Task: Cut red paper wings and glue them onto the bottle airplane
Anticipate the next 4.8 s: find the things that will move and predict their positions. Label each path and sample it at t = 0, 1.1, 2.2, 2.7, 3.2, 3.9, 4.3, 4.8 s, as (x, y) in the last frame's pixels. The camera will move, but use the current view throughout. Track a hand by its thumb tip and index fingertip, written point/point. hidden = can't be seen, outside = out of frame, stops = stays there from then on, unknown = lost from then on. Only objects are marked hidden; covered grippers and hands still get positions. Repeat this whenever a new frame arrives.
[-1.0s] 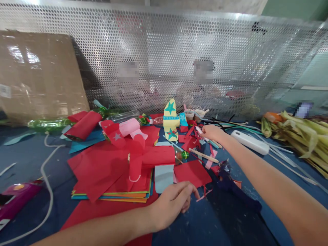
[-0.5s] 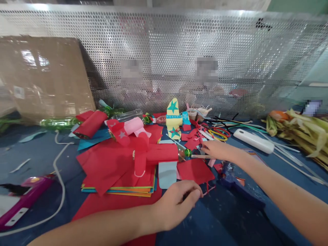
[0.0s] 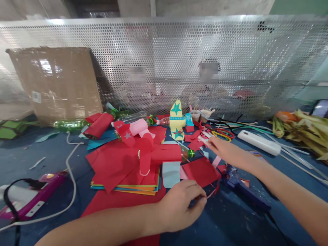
red paper-covered bottle airplane: (160, 154) (160, 154) (167, 154) (187, 153) (186, 155) (180, 150) (166, 141) (165, 142)
wooden craft stick: hidden (248, 173) (217, 159) (250, 156) (220, 167) (235, 152) (222, 151) (211, 149)
left hand: (204, 199)/(207, 205) (137, 147)/(142, 143) (149, 168)/(151, 156) (168, 166)/(171, 152) (166, 167)/(170, 155) (163, 162)/(166, 146) (151, 152)/(153, 135) (133, 139)/(135, 129)
right hand: (208, 145)/(209, 148) (249, 180)/(245, 173) (219, 160)/(209, 159) (240, 153)/(238, 151) (208, 172)/(207, 169) (219, 157)/(224, 150) (211, 150)/(210, 151) (210, 190)/(201, 175)

